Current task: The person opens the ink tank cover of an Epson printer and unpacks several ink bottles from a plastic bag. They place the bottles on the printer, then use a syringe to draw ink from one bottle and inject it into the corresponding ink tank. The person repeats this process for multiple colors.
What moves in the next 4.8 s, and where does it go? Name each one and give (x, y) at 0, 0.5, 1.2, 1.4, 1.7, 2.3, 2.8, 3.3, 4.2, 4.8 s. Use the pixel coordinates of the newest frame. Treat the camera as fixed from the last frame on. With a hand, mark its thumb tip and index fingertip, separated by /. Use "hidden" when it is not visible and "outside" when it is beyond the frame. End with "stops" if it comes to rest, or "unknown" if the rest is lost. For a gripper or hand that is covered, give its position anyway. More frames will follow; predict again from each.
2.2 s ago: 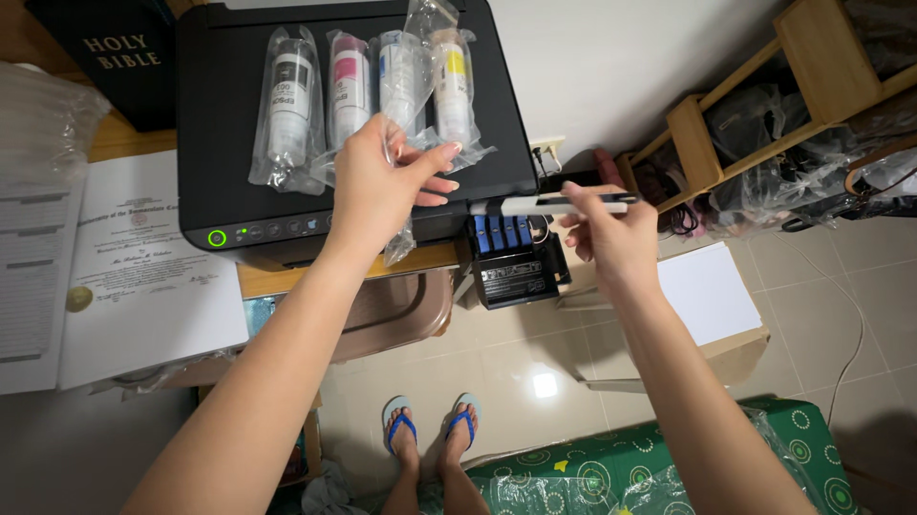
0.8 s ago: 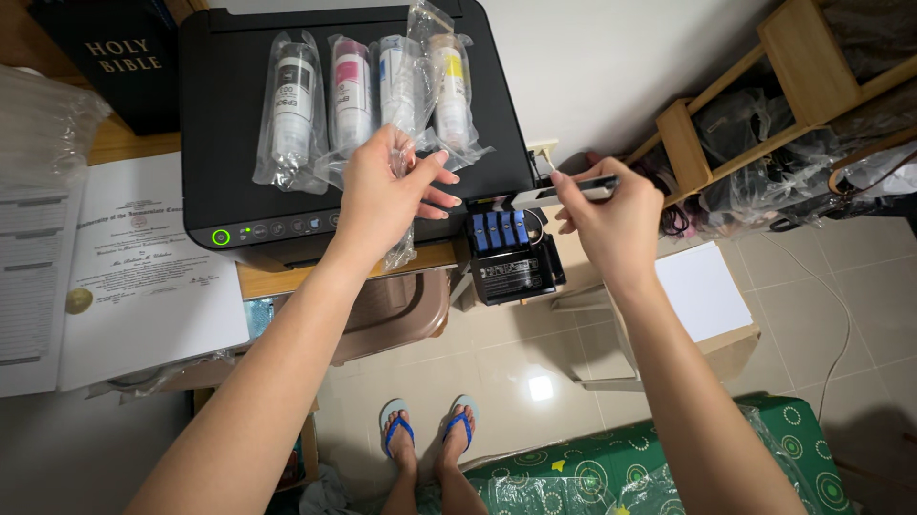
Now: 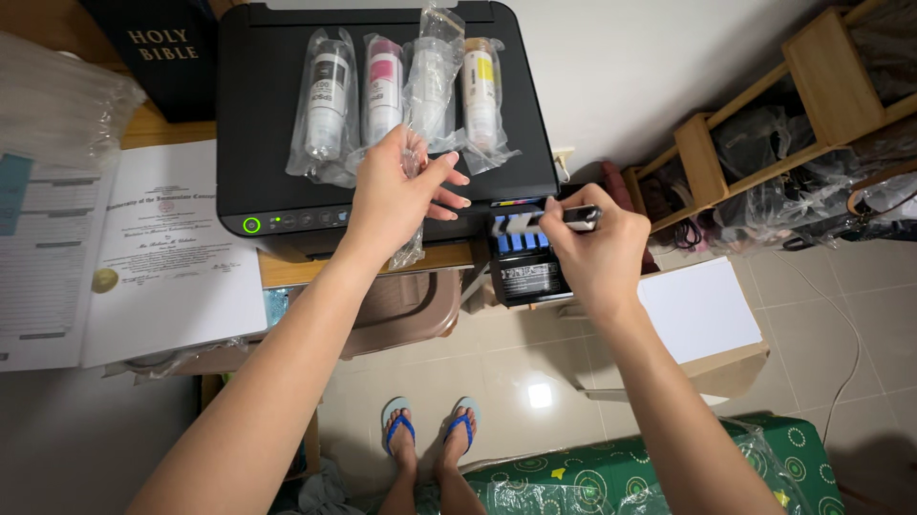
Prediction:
black and white cleaning brush: (545, 220) (545, 229) (605, 213) (615, 235) (574, 238) (561, 227) (559, 224) (548, 228) (585, 229) (599, 230)
narrow clear plastic sleeve: (418, 137) (422, 139) (434, 138) (442, 135) (445, 136) (444, 137) (435, 135) (426, 130) (451, 130) (462, 127)
left hand: (451, 154)/(423, 163) (455, 157)/(428, 167) (463, 159)/(438, 165) (470, 156)/(445, 162) (474, 156)/(450, 162) (475, 154)/(450, 161) (466, 154)/(442, 160) (460, 153)/(437, 158) (479, 152)/(456, 156) (489, 148)/(464, 153)
right hand: (546, 197)/(560, 211) (524, 213)/(543, 222) (610, 191)/(606, 201) (612, 218)/(614, 225) (587, 225)/(592, 229) (560, 204)/(571, 213) (558, 199)/(569, 210) (542, 204)/(558, 215) (577, 205)/(587, 214) (601, 200)/(610, 217)

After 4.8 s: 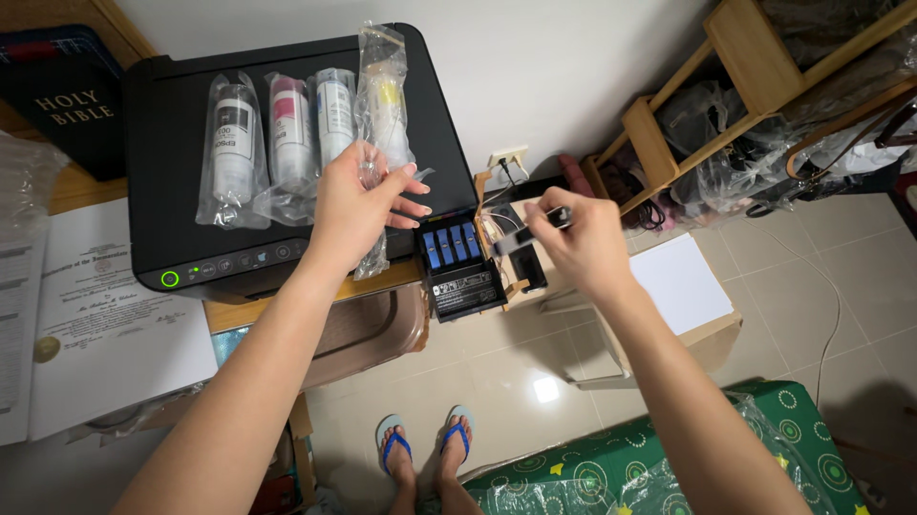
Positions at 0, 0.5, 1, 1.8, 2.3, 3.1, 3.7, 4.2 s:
black and white cleaning brush: (529, 232) (473, 217) (480, 213) (516, 262) (507, 269) (481, 254) (447, 254) (452, 257)
narrow clear plastic sleeve: (377, 149) (345, 143) (345, 142) (342, 152) (339, 158) (338, 156) stops
left hand: (408, 166)/(384, 174) (382, 158)/(358, 166) (383, 157)/(359, 165) (379, 169)/(355, 178) (378, 172)/(354, 181) (375, 171)/(351, 180) (364, 166)/(342, 178) (369, 166)/(346, 177)
right hand: (525, 203)/(539, 217) (476, 232)/(462, 216) (481, 230)/(473, 214) (522, 276)/(514, 258) (508, 275)/(501, 259) (479, 248)/(483, 244) (435, 236)/(448, 235) (446, 245)/(454, 240)

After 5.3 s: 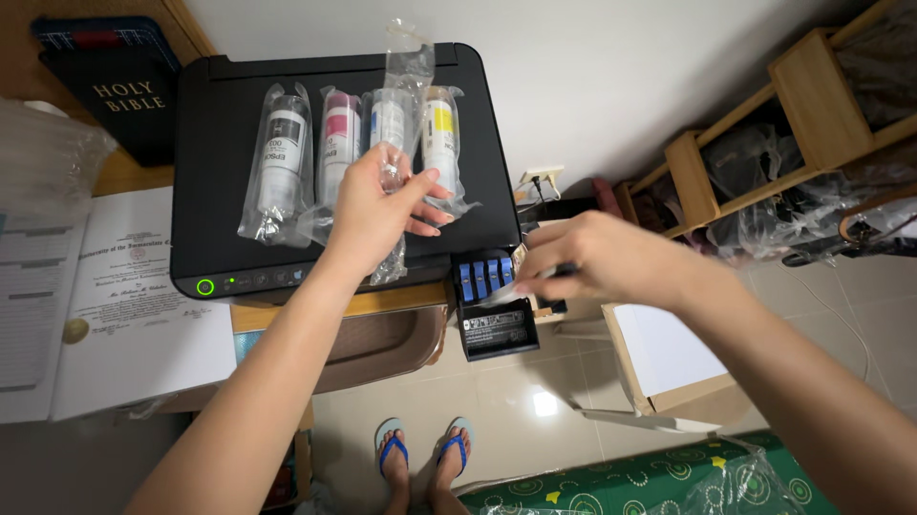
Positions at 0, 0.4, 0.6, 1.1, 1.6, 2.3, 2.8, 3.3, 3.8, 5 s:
black and white cleaning brush: (530, 283) (513, 285) (522, 277) (525, 278) (538, 264) (582, 260) (590, 269) (557, 283) (551, 321) (321, 128)
narrow clear plastic sleeve: (397, 154) (400, 142) (404, 139) (406, 144) (411, 149) (416, 184) (415, 192) (395, 192) (367, 199) (77, 129)
left hand: (431, 171)/(405, 179) (434, 162)/(409, 168) (438, 163)/(411, 171) (440, 164)/(415, 170) (442, 167)/(416, 175) (449, 203)/(422, 209) (446, 210)/(419, 217) (435, 208)/(408, 218) (409, 210)/(381, 222) (97, 135)/(120, 135)
right hand: (526, 300)/(519, 286) (517, 307)/(507, 295) (510, 303)/(506, 292) (499, 299)/(512, 292) (531, 250)/(532, 250) (612, 223)/(592, 245) (623, 230)/(599, 252) (544, 281)/(563, 281) (548, 306)/(564, 323) (385, 135)/(375, 132)

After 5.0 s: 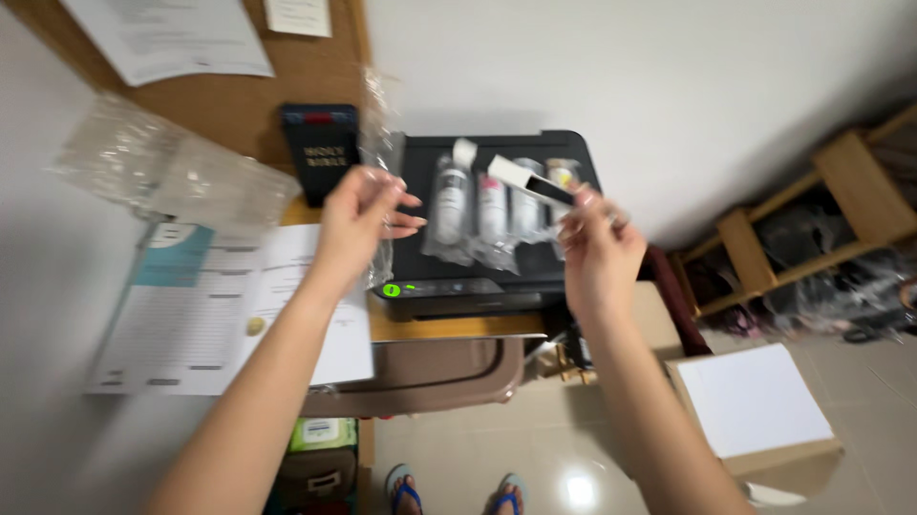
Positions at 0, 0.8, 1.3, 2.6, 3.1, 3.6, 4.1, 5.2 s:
black and white cleaning brush: (542, 186) (485, 101) (467, 117) (522, 113) (474, 124) (455, 127) (491, 127) (528, 132)
narrow clear plastic sleeve: (378, 179) (361, 241) (362, 248) (411, 243) (435, 304) (404, 282) (408, 274) (401, 311)
left hand: (394, 183)/(396, 184) (377, 244)/(390, 181) (390, 234)/(403, 197) (408, 215)/(408, 212) (397, 216)/(389, 221) (409, 197)/(412, 175) (435, 255)/(432, 202) (460, 252)/(459, 166)
right hand: (594, 192)/(577, 190) (562, 24)/(519, 58) (524, 34)/(487, 75) (594, 24)/(550, 73) (537, 20)/(496, 60) (479, 34)/(479, 63) (525, 23)/(532, 61) (572, 28)/(560, 69)

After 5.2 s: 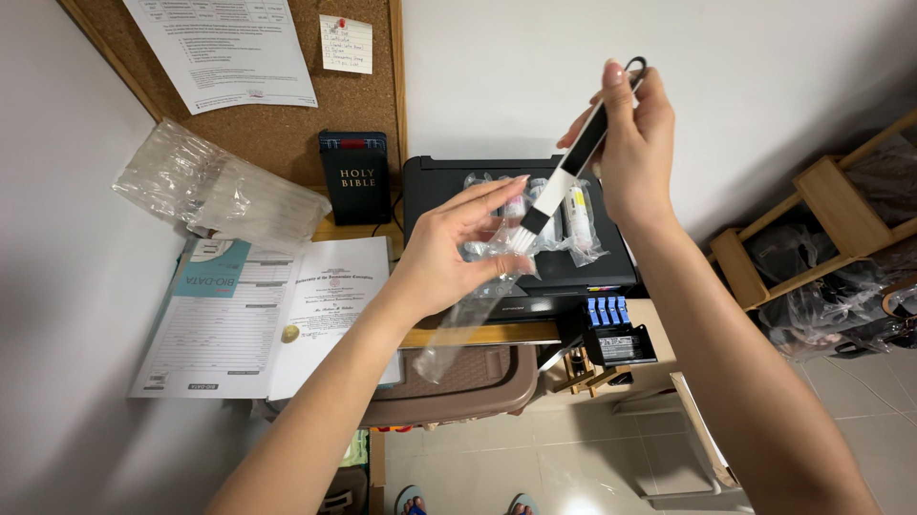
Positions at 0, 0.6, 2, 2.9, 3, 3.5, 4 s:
black and white cleaning brush: (577, 156) (529, 191) (532, 185) (399, 221) (381, 238) (354, 294) hidden
narrow clear plastic sleeve: (470, 310) (479, 259) (500, 257) (397, 219) (380, 233) (353, 289) hidden
left hand: (521, 259)/(526, 183) (495, 231)/(499, 159) (521, 208)/(506, 150) (415, 208)/(431, 209) (382, 200)/(408, 218) (352, 242)/(363, 257) (377, 246)/(354, 235)
right hand: (621, 71)/(606, 104) (502, 230)/(498, 202) (528, 116)/(563, 91) (412, 162)/(412, 148) (396, 178)/(386, 163) (435, 214)/(418, 194) (492, 270)/(484, 229)

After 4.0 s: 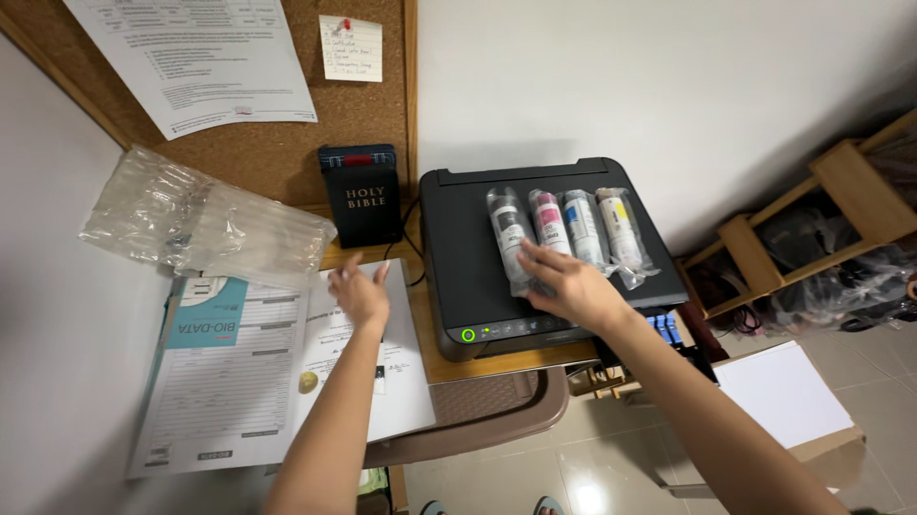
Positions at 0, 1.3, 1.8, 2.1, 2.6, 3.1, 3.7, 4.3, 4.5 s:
black ink bottle in plastic wrapper: (512, 242) (514, 300) (635, 290) (675, 301) (712, 335) (652, 347) (619, 370) (701, 375) (724, 373)
left hand: (386, 269)/(359, 259) (508, 283)/(508, 277) (622, 276)/(605, 258) (660, 287)/(645, 272) (703, 313)/(692, 298) (641, 336)/(633, 322) (606, 358)/(601, 348) (673, 370)/(662, 338) (688, 356)/(667, 326)
right hand: (530, 296)/(518, 254) (582, 256)/(562, 240) (656, 267)/(638, 244) (701, 280)/(681, 260) (735, 305)/(716, 287) (723, 318)/(702, 305) (741, 344)/(675, 343) (728, 327)/(709, 318) (768, 322)/(765, 311)

